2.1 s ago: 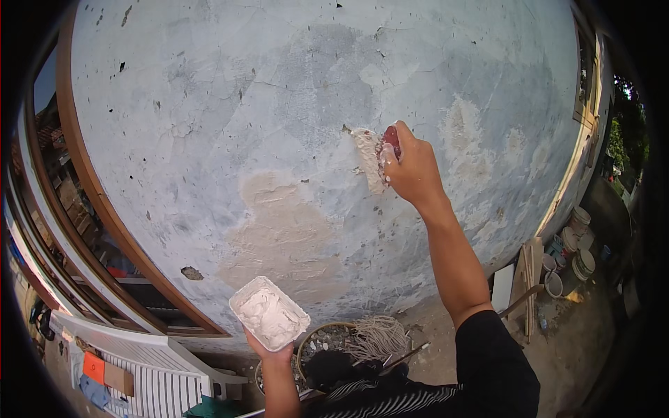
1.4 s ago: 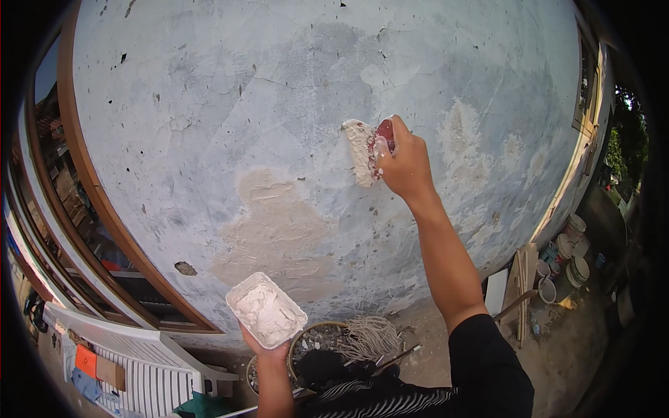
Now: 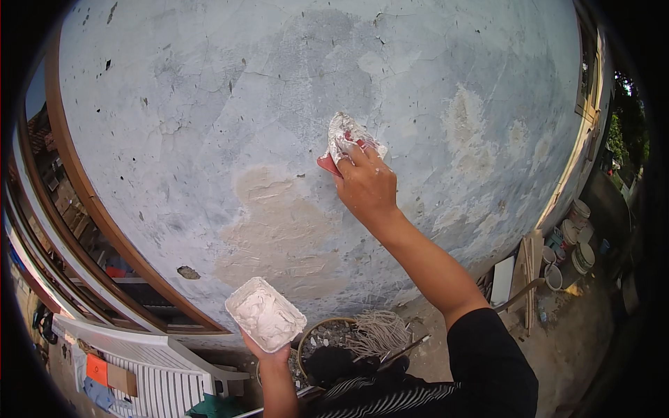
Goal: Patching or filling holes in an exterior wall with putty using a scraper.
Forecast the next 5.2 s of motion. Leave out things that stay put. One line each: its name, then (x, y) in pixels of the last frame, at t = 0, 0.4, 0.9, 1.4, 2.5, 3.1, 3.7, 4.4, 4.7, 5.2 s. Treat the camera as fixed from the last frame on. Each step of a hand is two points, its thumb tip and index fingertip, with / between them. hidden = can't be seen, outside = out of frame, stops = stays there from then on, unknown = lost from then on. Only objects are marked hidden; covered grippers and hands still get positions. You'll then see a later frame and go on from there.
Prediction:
red putty scraper: (346, 143) (343, 163) (356, 133) (371, 151) (364, 157) (361, 162) (387, 146) (345, 134) (343, 134) (344, 158)
right hand: (340, 176)/(342, 167) (348, 185)/(350, 179) (369, 133)/(374, 137) (385, 149)/(385, 153) (376, 151)/(373, 156) (376, 156)/(370, 158) (389, 158)/(392, 161) (333, 164)/(339, 161) (331, 164)/(336, 165) (352, 181)/(355, 174)

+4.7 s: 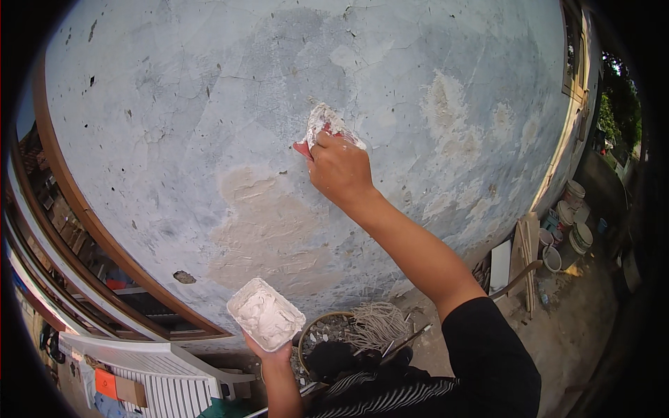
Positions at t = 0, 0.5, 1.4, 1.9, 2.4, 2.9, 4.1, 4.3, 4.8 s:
red putty scraper: (322, 129) (324, 152) (323, 144) (353, 139) (393, 151) (370, 157) (345, 194) (360, 159) (348, 176)
right hand: (313, 159)/(317, 160) (333, 174)/(336, 167) (329, 167)/(338, 164) (364, 133)/(365, 139) (408, 149)/(400, 155) (385, 154)/(387, 158) (350, 214)/(355, 209) (364, 185)/(369, 183) (362, 198)/(363, 194)

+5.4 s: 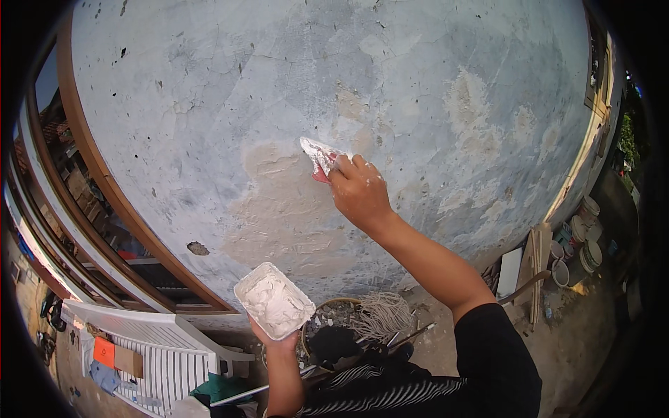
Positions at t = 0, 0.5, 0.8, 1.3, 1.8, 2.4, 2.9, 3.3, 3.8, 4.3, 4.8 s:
white plastic putty tub: (274, 301) (265, 304) (262, 303) (262, 305) (262, 307) (261, 311) (259, 311) (266, 306) stops
red putty scraper: (322, 158) (322, 175) (302, 183) (299, 205) (351, 166) (345, 167) (335, 143) (315, 159) (310, 159) (310, 155) (310, 169)
right hand: (334, 182)/(336, 181) (317, 200)/(318, 196) (321, 198)/(320, 196) (315, 213)/(319, 212) (361, 162)/(367, 162) (352, 162)/(357, 164) (343, 150)/(348, 150) (315, 187)/(317, 184) (324, 184)/(325, 178) (321, 182)/(326, 181) (321, 190)/(324, 186)

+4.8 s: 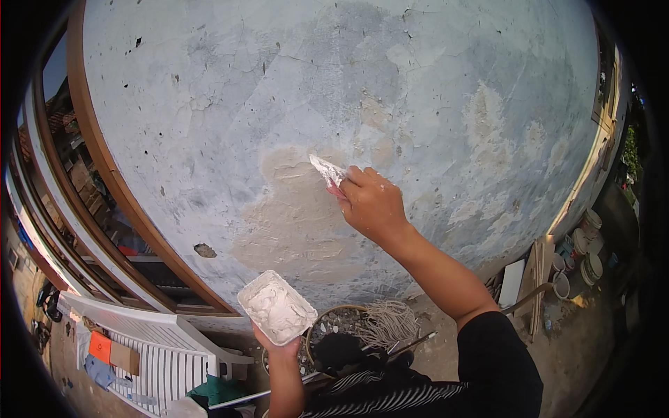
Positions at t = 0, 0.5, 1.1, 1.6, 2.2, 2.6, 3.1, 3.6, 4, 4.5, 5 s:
white plastic putty tub: (277, 307) (274, 312) (324, 307) (296, 306) (262, 320) (263, 350) (278, 369) (292, 338) (266, 315) (224, 297) (209, 290)
red putty scraper: (330, 175) (346, 268) (339, 289) (315, 316) (309, 308) (306, 332) (316, 346) (324, 319) (305, 281) (242, 241) (197, 130)
left hand: (251, 308)/(265, 287) (247, 318)/(260, 295) (291, 303)/(316, 287) (263, 311)/(283, 290) (228, 325)/(245, 298) (229, 358)/(241, 331) (247, 380)/(257, 353) (256, 348)/(271, 320) (235, 316)/(254, 296) (197, 294)/(217, 279) (187, 286)/(202, 271)
right hand: (341, 197)/(344, 193) (352, 277)/(357, 276) (344, 299)/(345, 294) (315, 319)/(311, 313) (318, 314)/(315, 313) (319, 342)/(310, 336) (330, 357)/(320, 350) (338, 327)/(331, 321) (312, 293)/(307, 288) (246, 255)/(246, 244) (195, 151)/(202, 145)

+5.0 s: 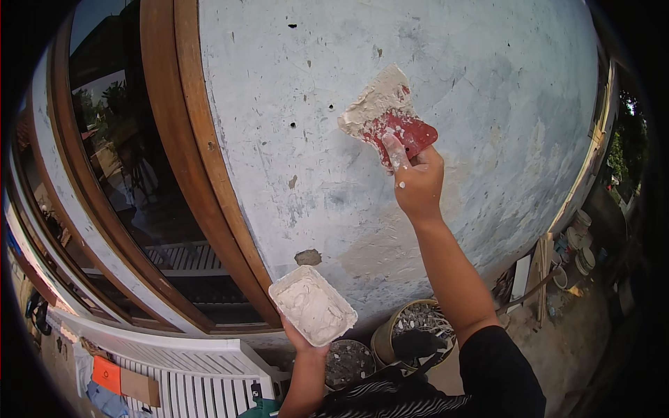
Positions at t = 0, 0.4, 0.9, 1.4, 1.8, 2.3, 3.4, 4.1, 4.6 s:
white plastic putty tub: (313, 305) (296, 313) (282, 322) (281, 321) (286, 318) (285, 316) (289, 317) (280, 317) (279, 318)
red putty scraper: (389, 117) (360, 105) (306, 127) (300, 149) (368, 98) (319, 113) (328, 146) (293, 131) (284, 165)
left hand: (280, 305)/(298, 284) (263, 315)/(281, 292) (249, 325)/(264, 301) (251, 324)/(264, 301) (254, 320)/(269, 298) (253, 318)/(269, 296) (256, 319)/(272, 297) (248, 321)/(263, 299) (247, 322)/(261, 299)
right hand: (388, 140)/(387, 135) (367, 129)/(370, 125) (330, 153)/(330, 156) (333, 168)/(330, 167) (378, 120)/(383, 117) (347, 142)/(344, 139) (346, 164)/(347, 160) (324, 147)/(321, 141) (314, 172)/(310, 170)

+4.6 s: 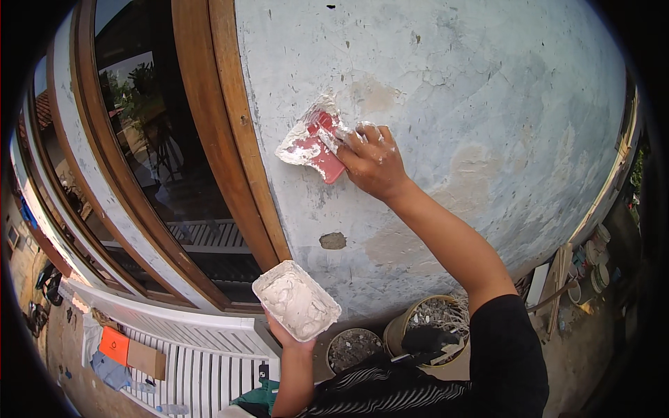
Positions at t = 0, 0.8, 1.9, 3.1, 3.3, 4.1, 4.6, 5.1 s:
red putty scraper: (316, 144) (315, 151) (321, 157) (319, 140) (324, 129) (337, 112) stops
left hand: (264, 301)/(281, 280) (269, 300)/(287, 279) (263, 298)/(279, 277) (266, 302)/(284, 281) (264, 303)/(281, 281) (276, 302)/(294, 283) (273, 304)/(290, 283) (269, 304)/(285, 283)
right hand: (347, 153)/(343, 152) (347, 156)/(341, 153) (354, 163)/(351, 161) (343, 162)/(343, 160) (354, 144)/(356, 144) (357, 136)/(357, 132) (363, 127)/(366, 124) (353, 124)/(355, 119)

